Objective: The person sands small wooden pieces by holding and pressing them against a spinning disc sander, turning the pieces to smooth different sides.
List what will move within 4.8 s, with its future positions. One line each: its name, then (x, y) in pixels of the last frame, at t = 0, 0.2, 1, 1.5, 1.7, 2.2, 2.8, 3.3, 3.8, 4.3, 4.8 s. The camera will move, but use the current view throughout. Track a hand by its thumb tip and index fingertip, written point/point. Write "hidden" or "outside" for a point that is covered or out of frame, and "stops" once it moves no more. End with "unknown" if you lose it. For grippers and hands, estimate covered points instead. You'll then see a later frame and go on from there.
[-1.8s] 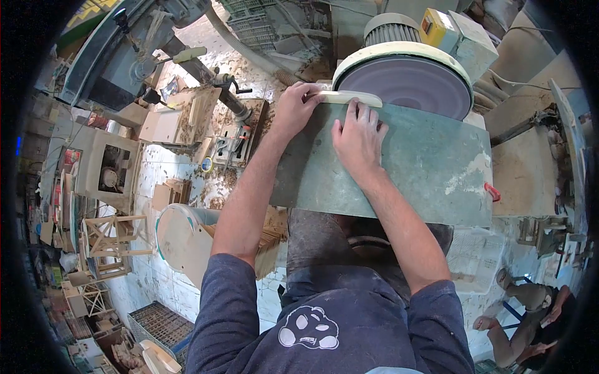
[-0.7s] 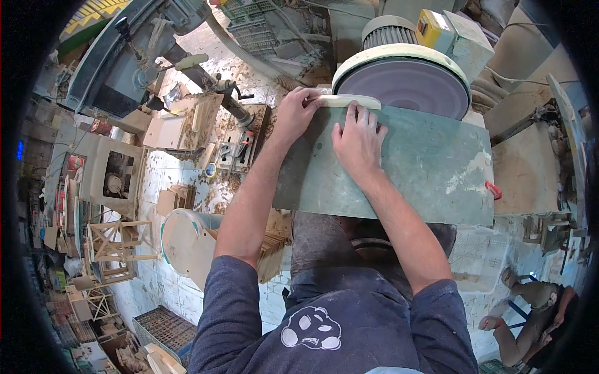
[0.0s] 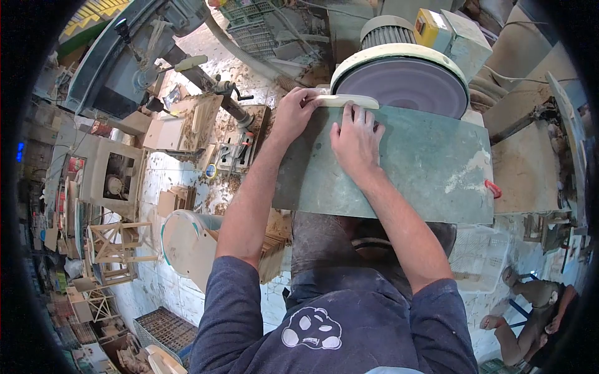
pale curved wooden piece: (343, 101) (343, 101) (401, 177) (391, 210) (392, 204) (516, 154) (495, 140) (511, 153) (455, 134) (454, 129) (453, 120)
left hand: (320, 102)/(315, 95) (319, 102)/(316, 95) (380, 203)/(373, 177) (383, 157)/(382, 143) (347, 146)/(352, 143) (348, 168)/(352, 149) (349, 162)/(356, 160) (352, 161)/(356, 159) (424, 154)/(419, 140) (435, 150)/(431, 124) (436, 145)/(426, 119)
right hand: (338, 125)/(352, 103) (338, 125)/(352, 103) (394, 200)/(398, 179) (402, 231)/(386, 203) (406, 225)/(389, 199) (502, 172)/(505, 152) (492, 157)/(491, 142) (512, 172)/(512, 159) (472, 144)/(469, 141) (472, 140)/(468, 130) (470, 128)/(470, 120)

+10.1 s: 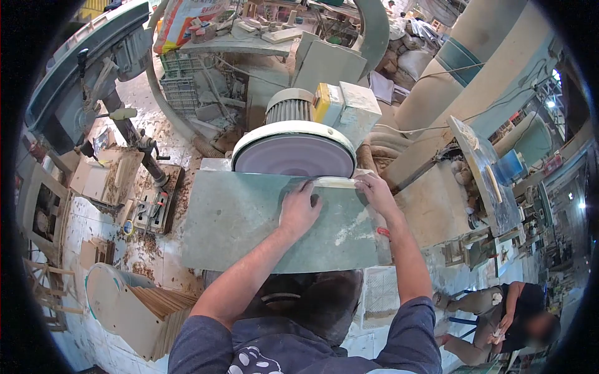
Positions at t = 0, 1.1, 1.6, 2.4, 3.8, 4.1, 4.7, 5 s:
pale curved wooden piece: (336, 182) (339, 178) (340, 179) (340, 178) (294, 221) (271, 212) (241, 184) (243, 176)
left hand: (318, 199)/(313, 183) (323, 200)/(315, 181) (325, 201)/(316, 182) (325, 200)/(316, 183) (291, 249)/(295, 234) (256, 230)/(256, 216) (220, 186)/(221, 177) (223, 176)/(224, 169)
right hand: (358, 185)/(356, 180) (359, 180)/(358, 177) (361, 180)/(359, 177) (361, 180)/(359, 177) (289, 267)/(299, 249) (271, 248)/(275, 228) (219, 214)/(236, 187) (219, 201)/(241, 177)

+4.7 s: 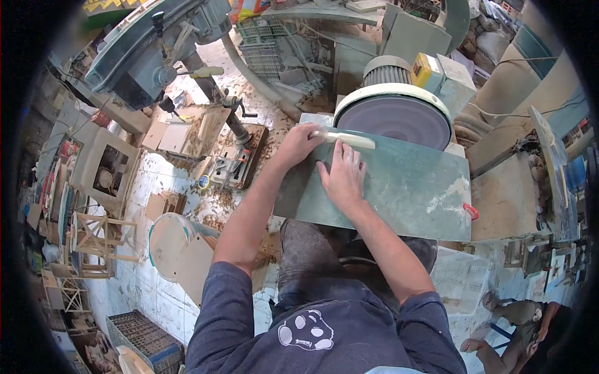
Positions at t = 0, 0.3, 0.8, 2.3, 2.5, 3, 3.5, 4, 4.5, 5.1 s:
pale curved wooden piece: (344, 139) (346, 132) (347, 129) (340, 127) (337, 127) (382, 173) (373, 209) (380, 205) (379, 189) (434, 156)
left hand: (322, 139)/(324, 131) (326, 131)/(326, 124) (326, 128)/(326, 119) (319, 127)/(319, 118) (315, 128)/(313, 120) (352, 208)/(351, 185) (379, 176)/(385, 161) (372, 165)/(373, 147) (356, 157)/(355, 153) (381, 183)/(382, 176)
right hand: (320, 166)/(340, 142) (321, 154)/(344, 133) (321, 150)/(344, 130) (316, 149)/(334, 129) (315, 149)/(332, 130) (362, 197)/(371, 181) (369, 239)/(368, 212) (384, 232)/(376, 207) (392, 219)/(389, 200) (451, 164)/(450, 159)

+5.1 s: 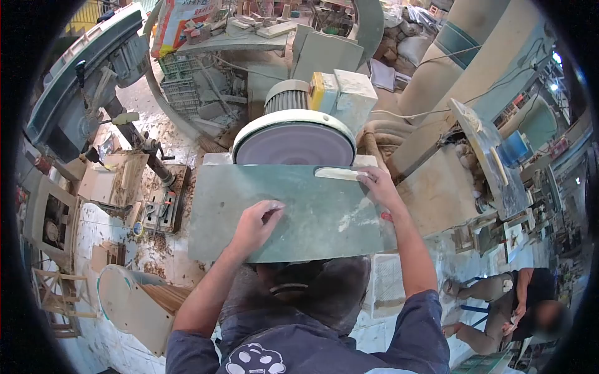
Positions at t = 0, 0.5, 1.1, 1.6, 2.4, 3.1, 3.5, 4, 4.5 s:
pale curved wooden piece: (340, 174) (341, 166) (341, 166) (341, 166) (342, 166) (347, 168) (316, 206) (290, 221) (335, 178)
left hand: (280, 213)/(281, 207) (280, 213)/(280, 207) (281, 213)/(281, 208) (280, 213)/(280, 208) (279, 214)/(279, 209) (278, 212)/(279, 208) (302, 219)/(299, 189) (287, 228)/(292, 204) (272, 216)/(277, 208)
right hand: (359, 178)/(357, 173) (360, 169)/(359, 164) (359, 168)/(358, 162) (359, 168)/(359, 162) (359, 168)/(358, 163) (366, 174)/(364, 169) (328, 231)/(335, 222) (289, 253)/(299, 248) (357, 186)/(357, 178)

